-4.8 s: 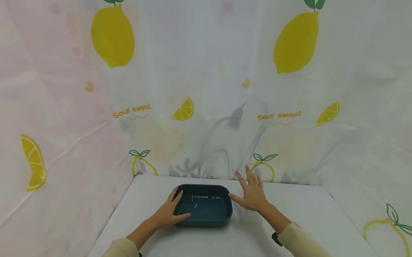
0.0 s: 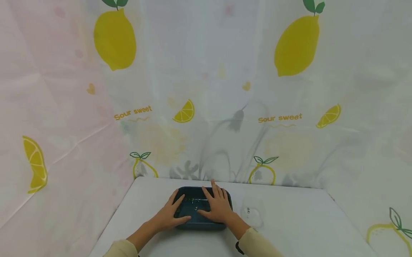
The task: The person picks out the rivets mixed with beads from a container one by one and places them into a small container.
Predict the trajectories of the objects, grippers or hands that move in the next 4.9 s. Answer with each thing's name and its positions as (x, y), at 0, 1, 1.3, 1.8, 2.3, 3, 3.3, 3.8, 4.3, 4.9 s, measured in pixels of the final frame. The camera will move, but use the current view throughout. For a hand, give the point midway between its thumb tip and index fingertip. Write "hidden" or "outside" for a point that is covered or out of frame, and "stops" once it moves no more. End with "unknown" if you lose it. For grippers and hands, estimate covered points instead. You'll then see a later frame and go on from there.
right hand: (197, 200) (188, 204) (188, 205) (188, 205) (190, 207) (190, 204) (190, 206) (191, 209) stops

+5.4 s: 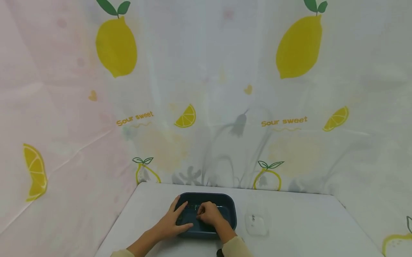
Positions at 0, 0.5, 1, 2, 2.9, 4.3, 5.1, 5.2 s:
small metal rivet: (197, 216) (198, 217) (198, 213) (198, 214) (198, 206) (211, 202) (223, 203) (224, 202)
right hand: (193, 218) (195, 218) (194, 215) (194, 215) (194, 206) (208, 203) (219, 204) (221, 204)

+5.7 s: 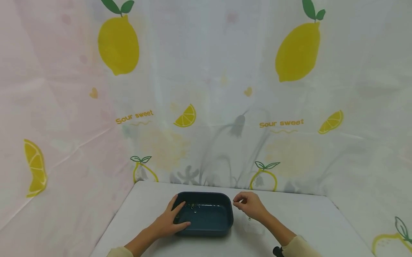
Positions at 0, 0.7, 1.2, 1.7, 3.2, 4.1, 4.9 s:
small metal rivet: (234, 203) (242, 203) (246, 204) (249, 204) (257, 209) (255, 212) (253, 215)
right hand: (230, 205) (239, 205) (243, 205) (246, 205) (254, 210) (252, 213) (251, 214)

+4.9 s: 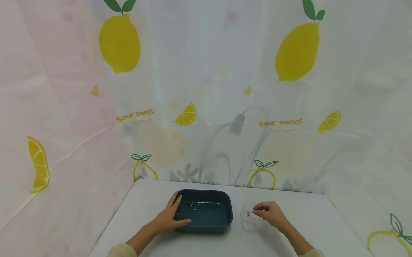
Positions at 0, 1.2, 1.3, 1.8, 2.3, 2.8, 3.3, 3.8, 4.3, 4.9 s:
right hand: (250, 212) (250, 212) (250, 212) (253, 200) (238, 185) (230, 183) (220, 182) (215, 187) (214, 191) (209, 193)

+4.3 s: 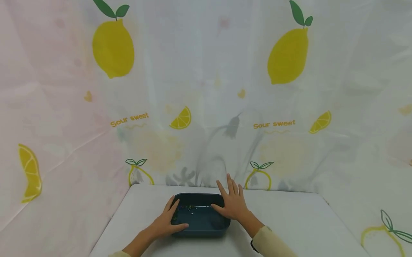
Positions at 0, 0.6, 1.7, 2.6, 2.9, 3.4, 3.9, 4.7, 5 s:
right hand: (211, 194) (206, 196) (194, 202) (189, 204) (189, 207) (190, 210) (191, 211) (193, 213) (194, 214)

